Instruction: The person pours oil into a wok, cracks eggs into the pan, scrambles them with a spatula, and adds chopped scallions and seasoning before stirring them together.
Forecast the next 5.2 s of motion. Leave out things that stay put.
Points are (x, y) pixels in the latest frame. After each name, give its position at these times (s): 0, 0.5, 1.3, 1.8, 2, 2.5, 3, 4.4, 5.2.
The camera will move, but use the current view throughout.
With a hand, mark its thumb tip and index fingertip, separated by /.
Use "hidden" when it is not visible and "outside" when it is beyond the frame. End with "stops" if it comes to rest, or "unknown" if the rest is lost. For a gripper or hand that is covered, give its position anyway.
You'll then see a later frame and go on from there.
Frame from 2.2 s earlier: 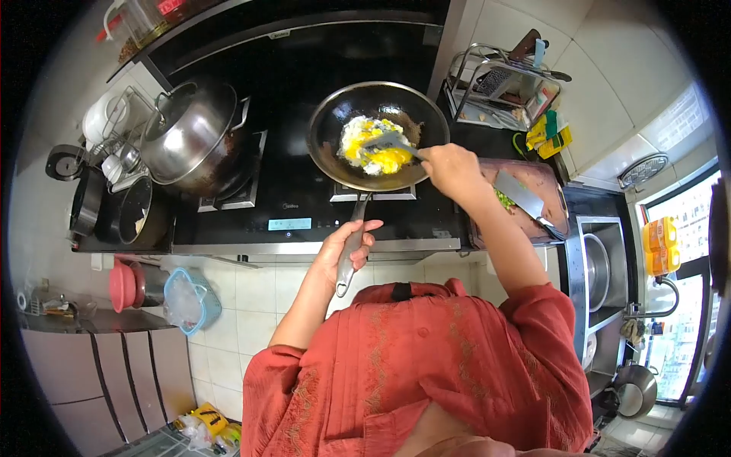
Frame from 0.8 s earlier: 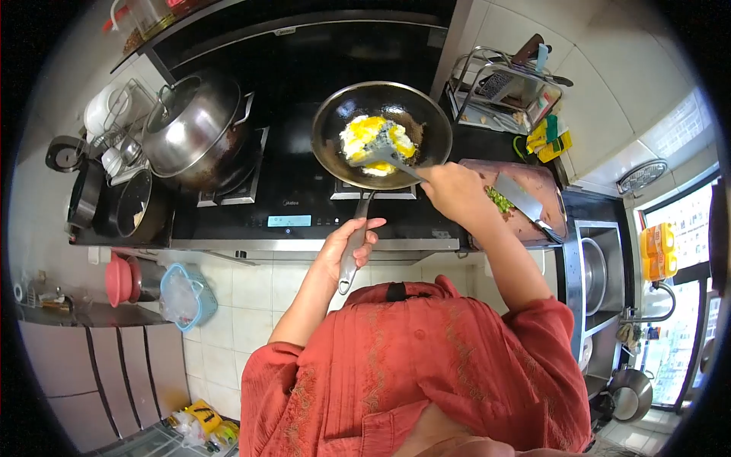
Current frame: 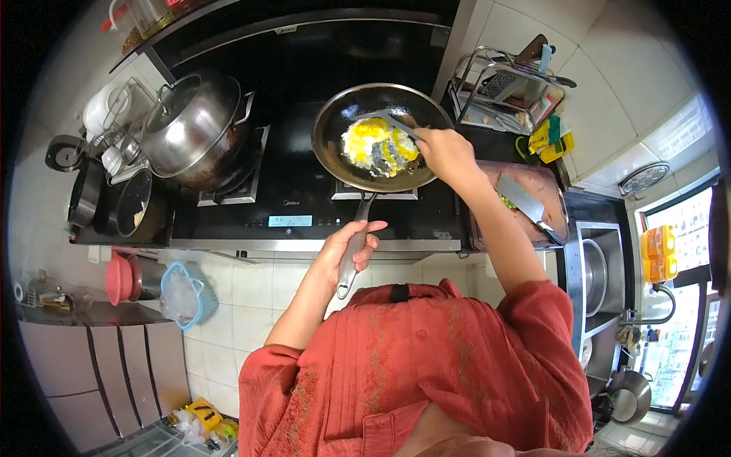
gray spatula: (395, 123) (397, 126) (421, 161) (418, 152) (442, 164) (400, 164) (400, 173) (433, 151) (405, 141)
right hand: (421, 142)/(419, 137) (423, 138)/(420, 137) (454, 186)/(448, 176) (444, 174)/(443, 169) (480, 183)/(475, 173) (424, 187)/(422, 176) (431, 199)/(430, 189) (468, 168)/(464, 161) (430, 162)/(429, 158)

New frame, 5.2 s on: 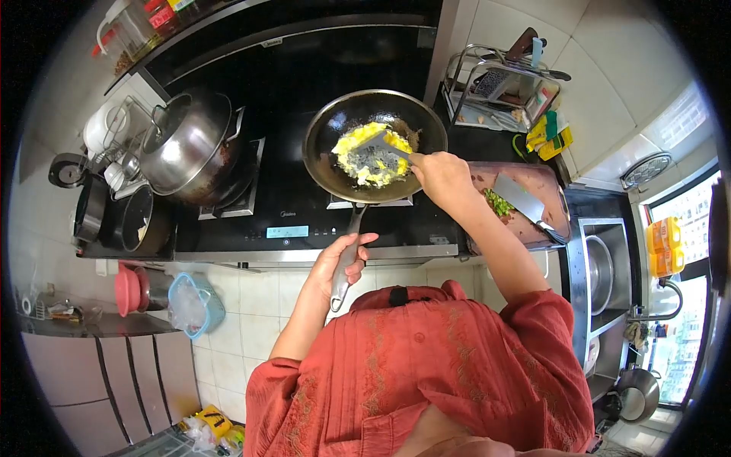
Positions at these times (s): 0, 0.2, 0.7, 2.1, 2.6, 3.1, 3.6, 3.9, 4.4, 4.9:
gray spatula: (392, 149) (388, 139) (414, 152) (388, 147) (416, 167) (413, 166) (393, 143) (404, 152) (403, 131) (395, 171)
right hand: (418, 169)/(418, 165) (419, 157)/(419, 158) (444, 168)/(441, 158) (411, 169)/(412, 167) (445, 180)/(442, 172) (447, 179)/(443, 170) (419, 164)/(417, 157) (435, 166)/(433, 159) (430, 151)/(427, 143) (427, 194)/(426, 186)

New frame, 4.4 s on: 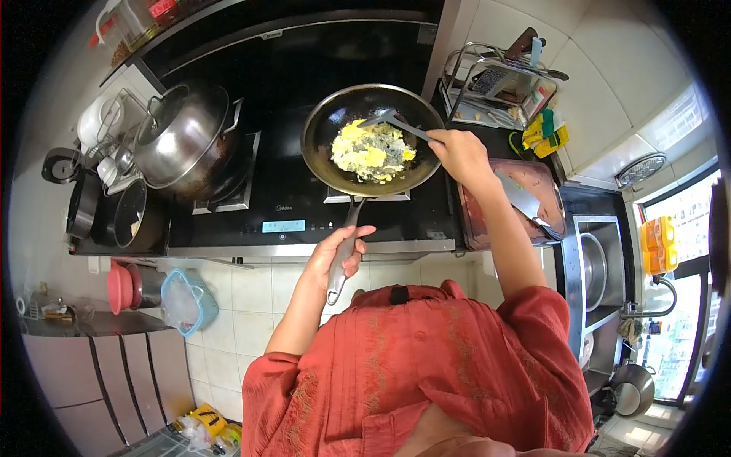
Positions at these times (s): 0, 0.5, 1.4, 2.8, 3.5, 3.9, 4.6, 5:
gray spatula: (403, 126) (395, 164) (401, 181) stops
steel cleaver with black handle: (524, 200) (524, 200) (526, 197) (530, 199) (495, 120) (444, 133) (505, 174) (515, 188)
chopped green scallions: (498, 200) (498, 200) (498, 200) (491, 191) (395, 144) stops
left hand: (349, 227)/(371, 231) (351, 222)/(371, 224) (381, 248)/(392, 256) (511, 187)/(494, 170) (411, 100)/(409, 102) (397, 89)/(387, 81) (429, 114)/(425, 118) (421, 113)/(422, 114)
right hand: (430, 145)/(428, 137) (428, 188)/(427, 179) (542, 227)/(541, 215) (507, 228)/(505, 236) (480, 149)/(481, 161) (466, 165)/(470, 160) (504, 209)/(514, 209) (509, 216)/(519, 218)

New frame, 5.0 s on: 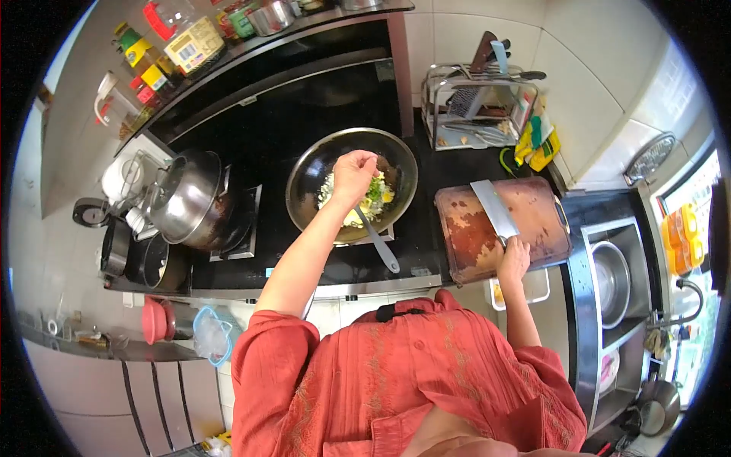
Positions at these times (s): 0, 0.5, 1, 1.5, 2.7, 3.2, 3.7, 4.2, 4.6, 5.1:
steel cleaver with black handle: (497, 214) (485, 198) (482, 204) (479, 210) stops
small steel seasoning cup: (272, 17) (270, 17) (275, 28) (320, 203) (285, 205) (281, 206) (293, 199) (317, 196) (334, 196) (317, 201)
small metal spoon: hidden hidden hidden (330, 202) (372, 151) (330, 161) (366, 158) (325, 178) (337, 202) (361, 157)
left hand: (375, 159)/(378, 159) (294, 25)/(229, 16) (300, 39)/(221, 21) (325, 226)/(278, 181) (299, 219)/(249, 188) (296, 219)/(246, 188) (306, 216)/(258, 182) (326, 214)/(283, 171) (340, 219)/(297, 167) (329, 221)/(284, 178)
right hand: (498, 244)/(509, 244) (481, 210)/(485, 200) (420, 150)/(419, 125) (340, 200)/(337, 194) (397, 141)/(393, 144) (359, 145)/(355, 149) (398, 144)/(393, 147) (349, 163)/(344, 166) (349, 188)/(348, 194) (395, 143)/(390, 148)

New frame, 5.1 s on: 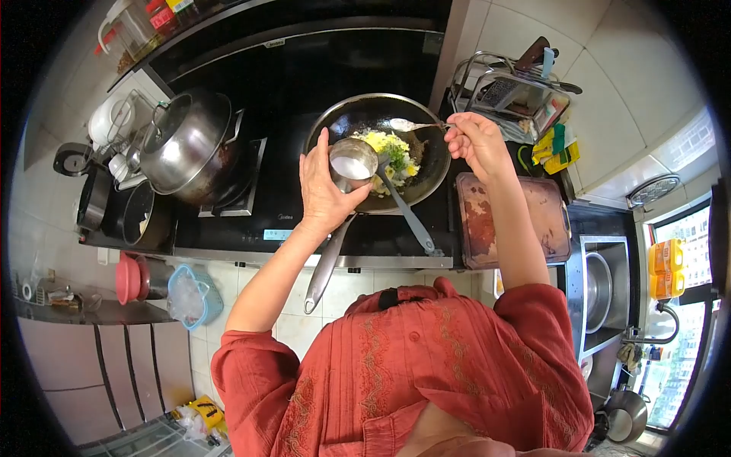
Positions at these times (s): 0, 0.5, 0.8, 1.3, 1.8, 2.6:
gray spatula: (401, 206) (401, 206) (401, 206) (401, 206) (390, 179) (416, 147)
chopped green scallions: (395, 155) (395, 155) (395, 155) (395, 155) (395, 155) (377, 147)
small steel seasoning cup: (353, 162) (372, 163) (370, 146) (367, 116) hidden hidden
small metal spoon: (417, 125) (396, 159) (429, 126) hidden hidden hidden
left hand: (366, 187)/(326, 130) (375, 188)/(348, 126) unknown
right hand: (457, 119)/(449, 123) (421, 145)/(416, 150) (458, 119)/(450, 121) (452, 98)/(448, 84) (425, 232)/(411, 199) (447, 175)/(443, 161)

